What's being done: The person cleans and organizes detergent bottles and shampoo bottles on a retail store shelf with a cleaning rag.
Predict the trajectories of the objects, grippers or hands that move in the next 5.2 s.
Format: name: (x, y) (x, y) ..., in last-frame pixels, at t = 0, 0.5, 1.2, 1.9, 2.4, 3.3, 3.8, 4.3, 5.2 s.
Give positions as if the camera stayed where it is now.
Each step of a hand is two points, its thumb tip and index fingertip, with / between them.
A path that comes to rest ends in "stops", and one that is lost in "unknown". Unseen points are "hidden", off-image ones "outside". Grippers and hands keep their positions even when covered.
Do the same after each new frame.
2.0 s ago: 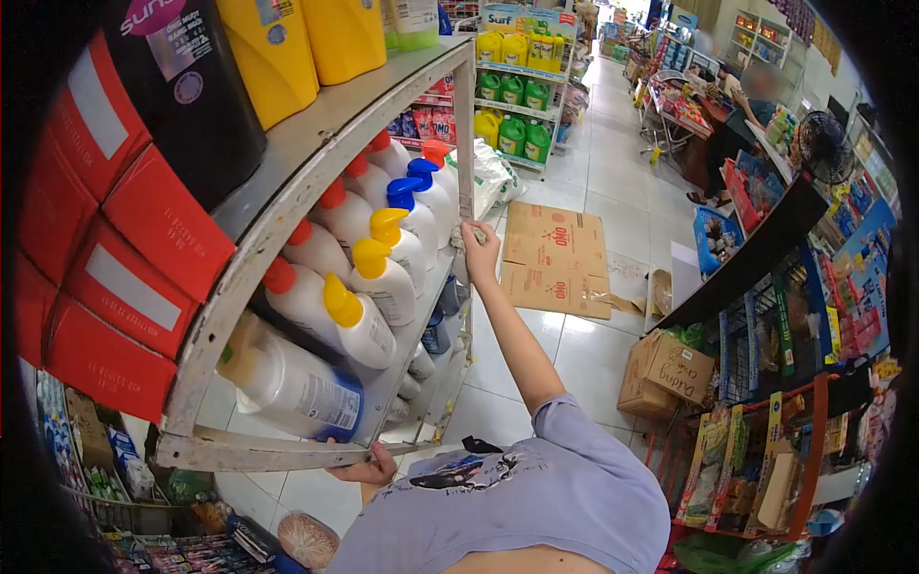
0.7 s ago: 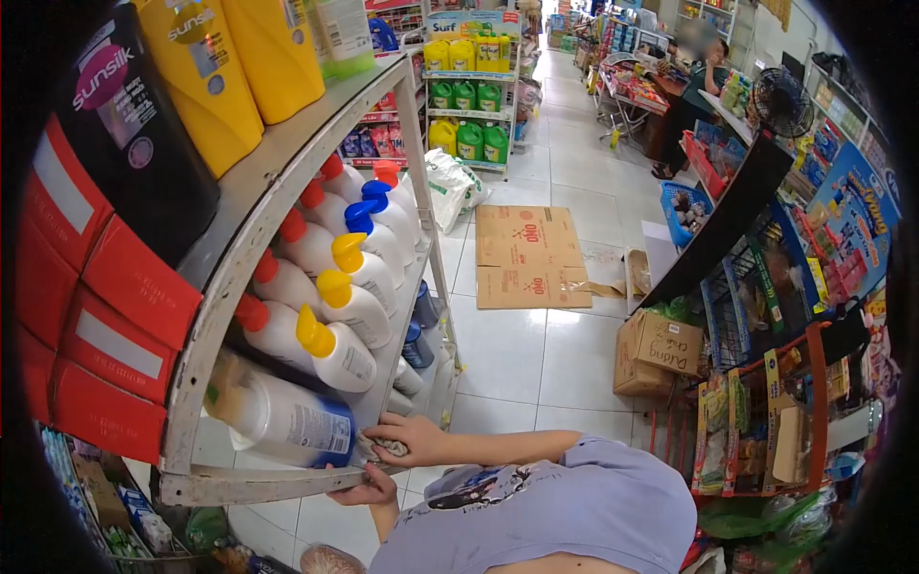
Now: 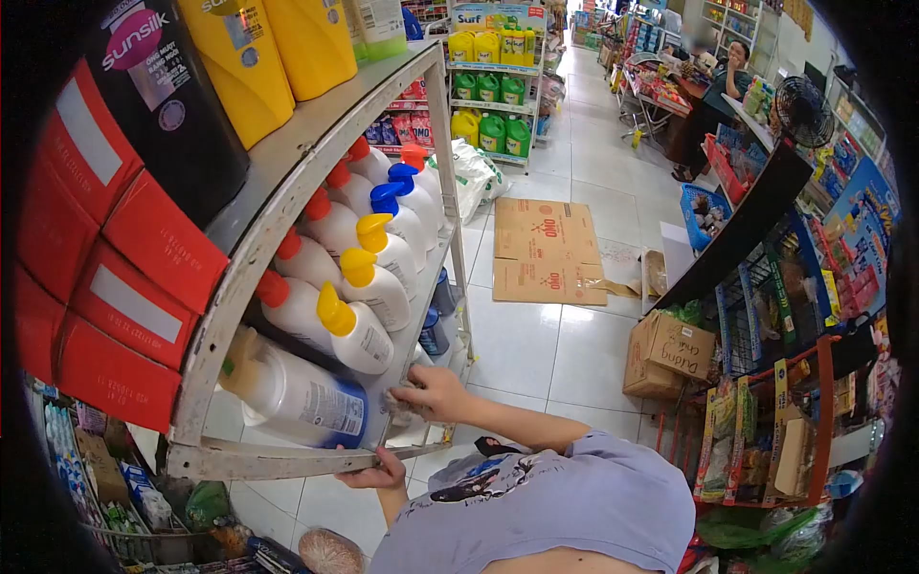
small grey cleaning rag: (398, 409) (390, 441) (384, 446) (395, 462) (400, 467) (418, 373) (457, 276) (473, 232) (436, 321)
left hand: (377, 448)/(327, 463) (379, 457)/(328, 453) (381, 469)/(325, 459) (380, 471)/(327, 454) (375, 481)/(330, 463) unknown
right hand: (409, 402)/(395, 392) (397, 446)/(378, 430) (393, 459)/(373, 445) (396, 467)/(382, 446) (397, 468)/(394, 459) (415, 362)/(416, 359) (455, 262)/(454, 263) (473, 220)/(470, 220) (433, 320)/(432, 316)

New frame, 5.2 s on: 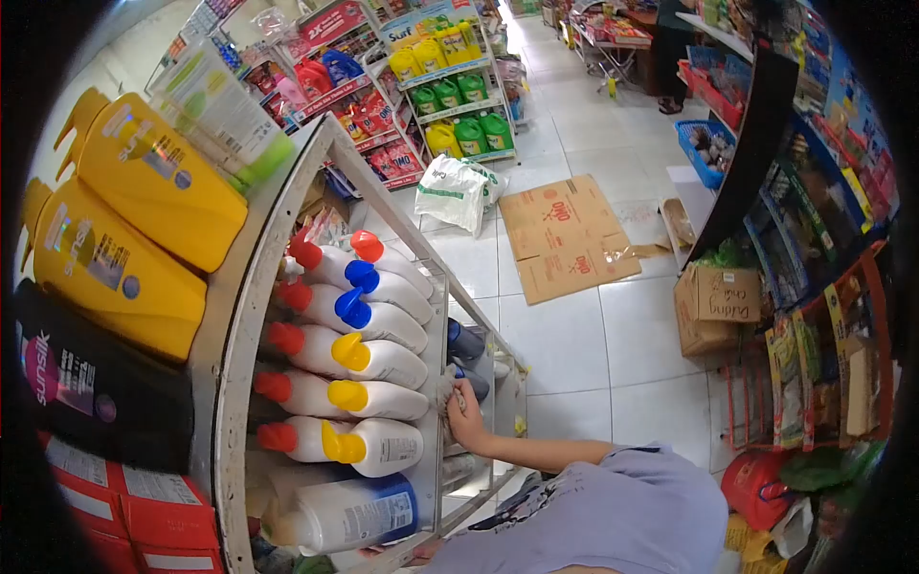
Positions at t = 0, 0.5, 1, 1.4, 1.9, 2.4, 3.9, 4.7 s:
small grey cleaning rag: (454, 395) (453, 324) (450, 254) (453, 308) (450, 361) (453, 430) (445, 434) (449, 325)
right hand: (450, 395)/(448, 390) (461, 312)/(462, 303) (442, 244)/(444, 253) (443, 300)/(445, 312) (441, 349)/(443, 361) (440, 422)/(439, 427) (433, 428)/(439, 431) (442, 320)/(450, 321)

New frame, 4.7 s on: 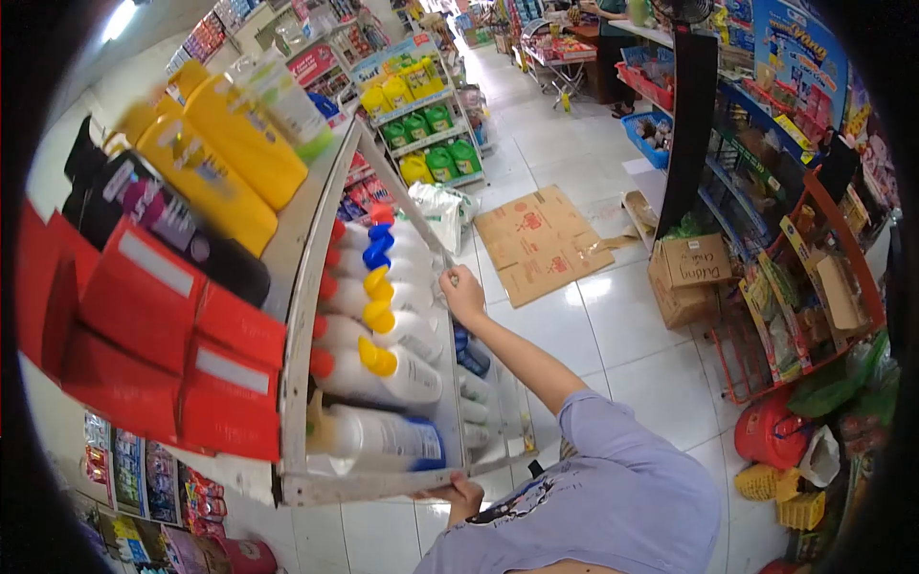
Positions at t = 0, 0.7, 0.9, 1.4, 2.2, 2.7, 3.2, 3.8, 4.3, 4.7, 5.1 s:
small grey cleaning rag: (451, 280) (449, 243) (453, 246) (454, 281) (464, 364) (466, 429) (453, 439) (446, 346) (439, 277) (438, 273) (450, 340)
right hand: (445, 274)/(452, 277) (448, 233)/(448, 242) (442, 239)/(443, 247) (444, 274)/(446, 282) (452, 358)/(455, 368) (453, 426)/(462, 430) (449, 439)/(451, 435) (442, 343)/(454, 340) (438, 274)/(446, 272) (437, 269)/(444, 270) (444, 336)/(452, 337)

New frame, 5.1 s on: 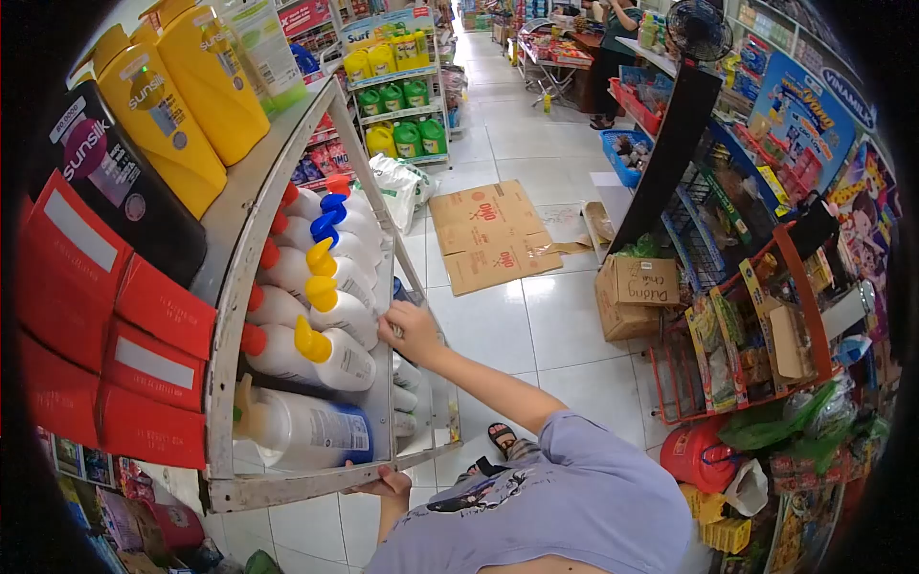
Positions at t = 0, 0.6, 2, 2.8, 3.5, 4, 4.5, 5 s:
small grey cleaning rag: (389, 329) (390, 392) (394, 367) (394, 526) (355, 490) (392, 457) (413, 465) (407, 464)
left hand: (381, 467)/(341, 460) (379, 465)/(343, 465) (378, 466)/(337, 478) (379, 469)/(344, 475) (350, 537)/(294, 528) (344, 462)/(276, 474) unknown
right hand: (384, 323)/(392, 325) (382, 385)/(390, 386) (389, 360)/(400, 358) (402, 519)/(404, 510) (358, 498)/(368, 492) (384, 489)/(378, 496) (414, 481)/(414, 468) (396, 476)/(404, 453)

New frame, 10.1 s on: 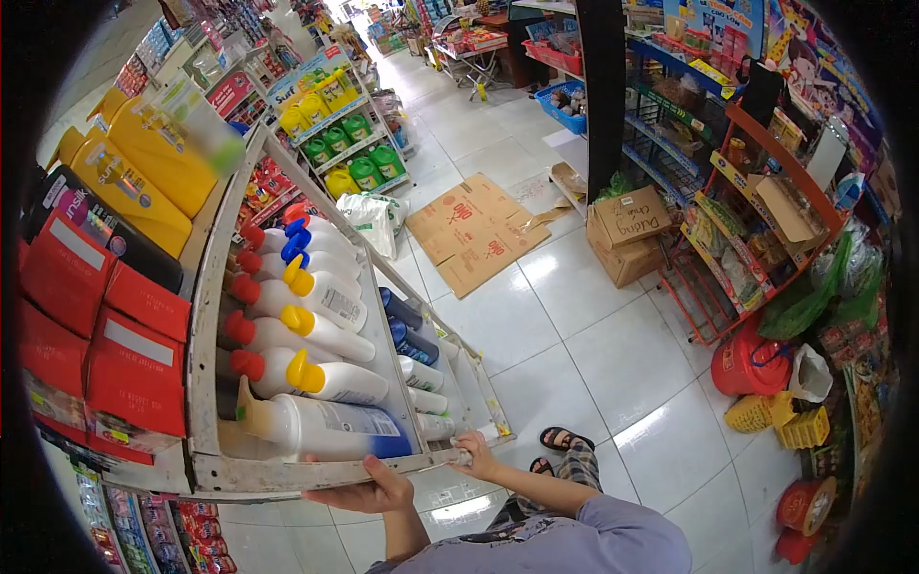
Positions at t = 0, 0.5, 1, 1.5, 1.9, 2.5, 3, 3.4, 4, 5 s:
small grey cleaning rag: (458, 456) (474, 450) (442, 461) (460, 451) (472, 449) (452, 448) (468, 445) (478, 446) (440, 449) (461, 450)
left hand: (363, 461)/(298, 491) (367, 460)/(302, 485) (366, 458)/(311, 474) (371, 464)/(327, 471) (374, 465)/(331, 476) (368, 463)/(331, 470) (372, 463)/(335, 476) (373, 470)/(327, 488) (369, 470)/(325, 485) (361, 483)/(320, 502)
right hand: (449, 464)/(458, 445) (467, 462)/(474, 440) (427, 470)/(436, 446) (443, 459)/(454, 440) (460, 457)/(467, 437) (430, 468)/(439, 433) (453, 461)/(452, 436) (469, 458)/(471, 439) (430, 476)/(426, 433) (464, 469)/(447, 449)

